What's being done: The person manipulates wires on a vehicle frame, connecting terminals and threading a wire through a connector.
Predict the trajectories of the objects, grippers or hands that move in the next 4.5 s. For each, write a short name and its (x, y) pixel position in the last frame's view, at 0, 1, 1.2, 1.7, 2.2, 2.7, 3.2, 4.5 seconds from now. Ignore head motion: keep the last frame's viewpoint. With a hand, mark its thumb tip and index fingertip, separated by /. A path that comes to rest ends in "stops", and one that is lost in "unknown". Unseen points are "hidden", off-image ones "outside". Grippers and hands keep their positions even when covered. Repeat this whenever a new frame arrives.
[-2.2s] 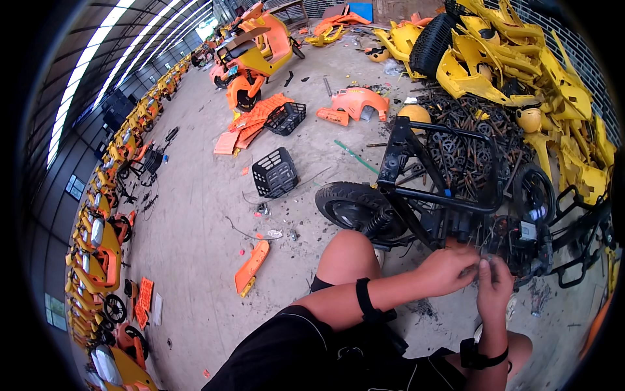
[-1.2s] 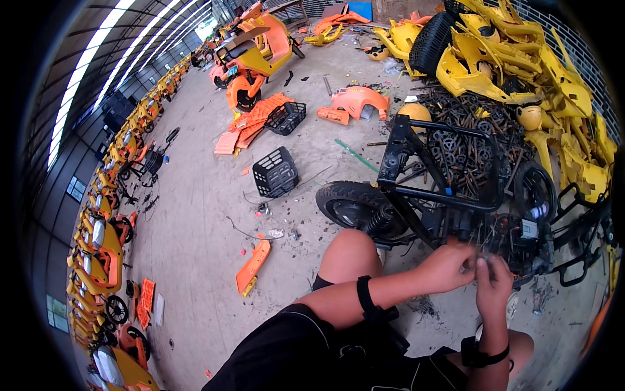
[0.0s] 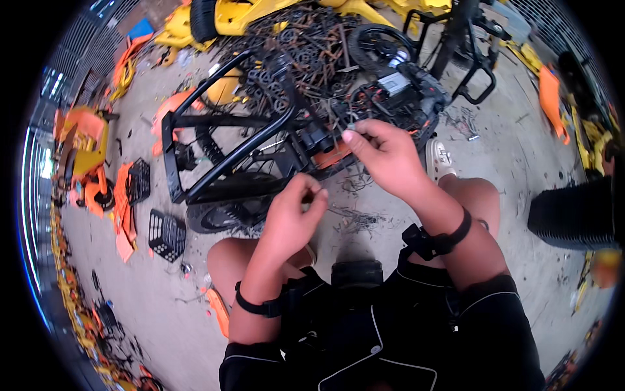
small translucent wire connector: (350, 128) (380, 97) (380, 97) (379, 99) (417, 82) (348, 172) (345, 178) hidden
thin dark wire: (322, 186) (327, 191) (326, 192) (327, 193) (316, 178) (342, 184) (337, 181) (336, 193)
left hand: (326, 194)/(320, 194) (325, 197)/(326, 196) (326, 198)/(327, 197) (328, 200)/(329, 198) (314, 188)/(317, 188) (340, 192)/(334, 187) (334, 186)/(328, 178) (327, 188)/(325, 188)
right hand: (346, 139)/(352, 139) (374, 106)/(377, 112) (372, 105)/(375, 109) (373, 107)/(376, 113) (419, 87)/(413, 94) (353, 177)/(361, 176) (344, 189)/(347, 183) (339, 177)/(329, 172)

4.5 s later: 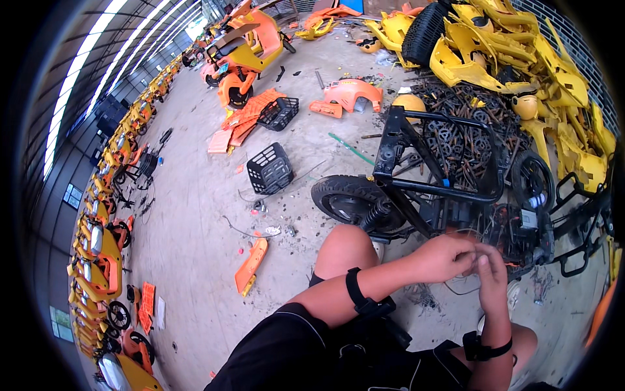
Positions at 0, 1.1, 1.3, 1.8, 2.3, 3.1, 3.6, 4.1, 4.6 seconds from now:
small translucent wire connector: hidden (496, 250) (522, 243) (546, 233) (555, 243) (546, 233) hidden hidden hidden
thin dark wire: (471, 266) (479, 253) (478, 246) (471, 240) (469, 240) (472, 243) (473, 252) stops
left hand: (472, 258)/(468, 257) (473, 248)/(478, 241) (471, 243)/(476, 238) (465, 241)/(467, 235) (463, 241)/(465, 236) (466, 245)/(465, 241) (469, 254)/(469, 248) (471, 255)/(471, 249) (467, 251)/(467, 248)
right hand: (481, 257)/(474, 249) (508, 249)/(496, 255) (529, 243)/(519, 247) (552, 239)/(545, 235) (561, 247)/(555, 242) (548, 239)/(544, 234) (470, 269)/(462, 247) (471, 261)/(461, 258) (481, 257)/(472, 261)

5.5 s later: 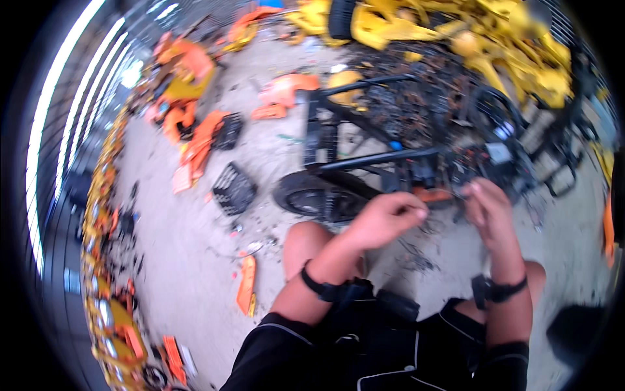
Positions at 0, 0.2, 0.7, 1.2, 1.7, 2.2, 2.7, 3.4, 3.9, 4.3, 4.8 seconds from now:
small translucent wire connector: (468, 187) (469, 185) (474, 182) (459, 194) (443, 208) (451, 202) (452, 203) hidden hidden hidden hidden
thin dark wire: (428, 214) (434, 224) (433, 209) (436, 217) (437, 212) (437, 209) (445, 208) (442, 212) stops
left hand: (423, 216)/(424, 214) (429, 226)/(429, 219) (428, 215)/(429, 208) (432, 220)/(431, 211) (434, 217)/(428, 201) (431, 218)/(421, 218) (440, 215)/(441, 217) (437, 211)/(437, 228) stops
right hand: (475, 184)/(464, 192) (478, 181)/(467, 191) (482, 180)/(475, 183) (435, 225)/(435, 202) (444, 214)/(441, 195) (456, 204)/(454, 198) (453, 207)/(453, 209) (438, 217)/(439, 222) stops

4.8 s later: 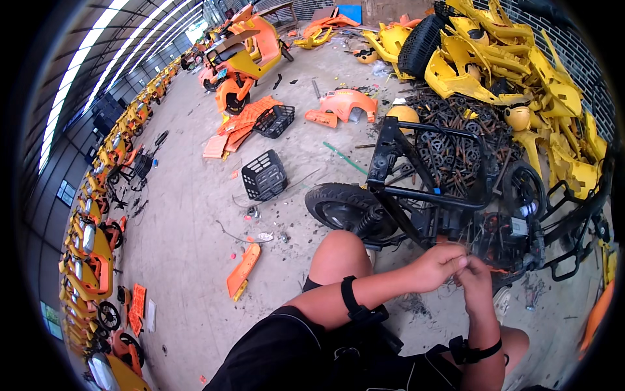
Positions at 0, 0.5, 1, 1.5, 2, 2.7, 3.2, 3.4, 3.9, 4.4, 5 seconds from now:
small translucent wire connector: hidden hidden hidden (464, 263) (485, 259) (477, 262) (477, 259) (476, 259) (461, 274) (461, 270) (463, 267)
thin dark wire: (465, 263) (465, 262) (464, 263) (460, 255) (467, 261) (459, 263) (459, 258) (459, 257) (454, 272) (455, 271) (451, 267)
left hand: (466, 260)/(455, 271) (465, 258)/(454, 272) (465, 261)/(454, 273) (461, 248)/(455, 261) (455, 267)/(455, 264) (449, 268)/(444, 265) (448, 260)/(447, 257) (447, 259)/(447, 257) (448, 274)/(444, 271) (447, 274)/(445, 270) (442, 272)/(439, 268)
right hand: (457, 265)/(457, 271) (459, 269)/(458, 270) (458, 271)/(457, 272) (463, 267)/(462, 269) (489, 260)/(491, 259) (483, 267)/(484, 266) (483, 263)/(484, 262) (481, 264)/(483, 262) (459, 283)/(464, 264) (462, 275)/(463, 272) (465, 272)/(469, 268)

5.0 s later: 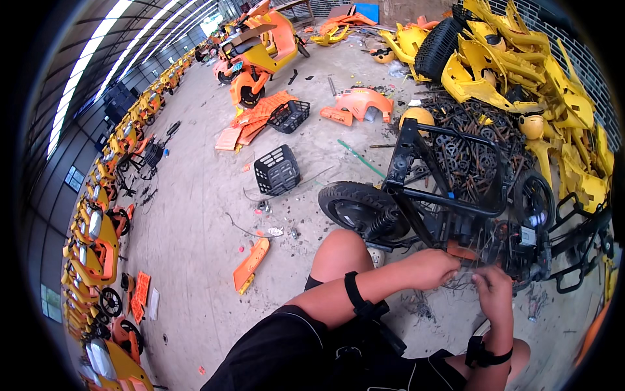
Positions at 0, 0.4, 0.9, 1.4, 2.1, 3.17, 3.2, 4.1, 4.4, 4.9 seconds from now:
small translucent wire connector: (473, 273) (468, 277) (467, 278) (464, 282) (461, 282) (460, 279) (460, 279) (466, 272) (461, 281) (468, 274)
thin dark wire: (461, 273) (462, 279) (461, 281) (458, 285) (456, 285) (456, 281) (456, 281) (457, 274) (454, 282) (463, 278)
left hand: (452, 277)/(449, 272) (459, 282)/(454, 284) (455, 286)/(453, 281) (450, 292)/(449, 284) (450, 293)/(447, 281) (453, 282)/(451, 278) (453, 282)/(451, 278) (456, 277)/(454, 269) (452, 282)/(447, 284) (459, 282)/(456, 277)
right hand: (475, 278)/(478, 274) (471, 282)/(474, 278) (469, 284)/(474, 279) (466, 289)/(470, 284) (465, 290)/(468, 286) (463, 284)/(466, 279) (463, 284)/(466, 279) (467, 275)/(469, 275) (464, 282)/(465, 280) (469, 278)/(470, 278)

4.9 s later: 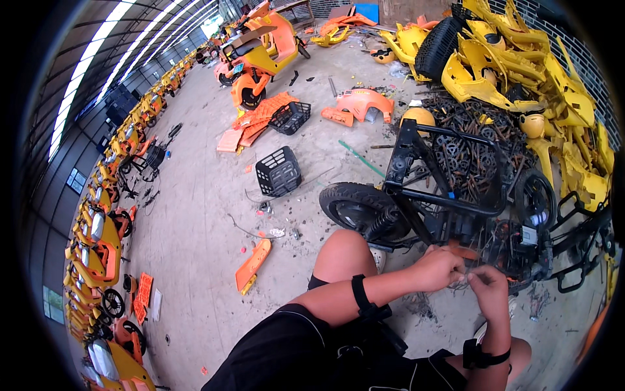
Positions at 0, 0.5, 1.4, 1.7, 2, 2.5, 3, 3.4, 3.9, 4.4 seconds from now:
small translucent wire connector: (469, 274) (466, 281) (464, 282) (465, 280) (466, 277) (465, 273) (471, 270) (471, 271) (479, 266) (487, 263)
right hand: (469, 277)/(471, 278) (466, 284)/(468, 285) (465, 285)/(466, 287) (462, 288)/(463, 290) (467, 282)/(470, 281) (467, 277)/(469, 272) (473, 275)/(473, 273) (472, 274)/(471, 276) (480, 267)/(475, 276) (484, 265)/(479, 277)

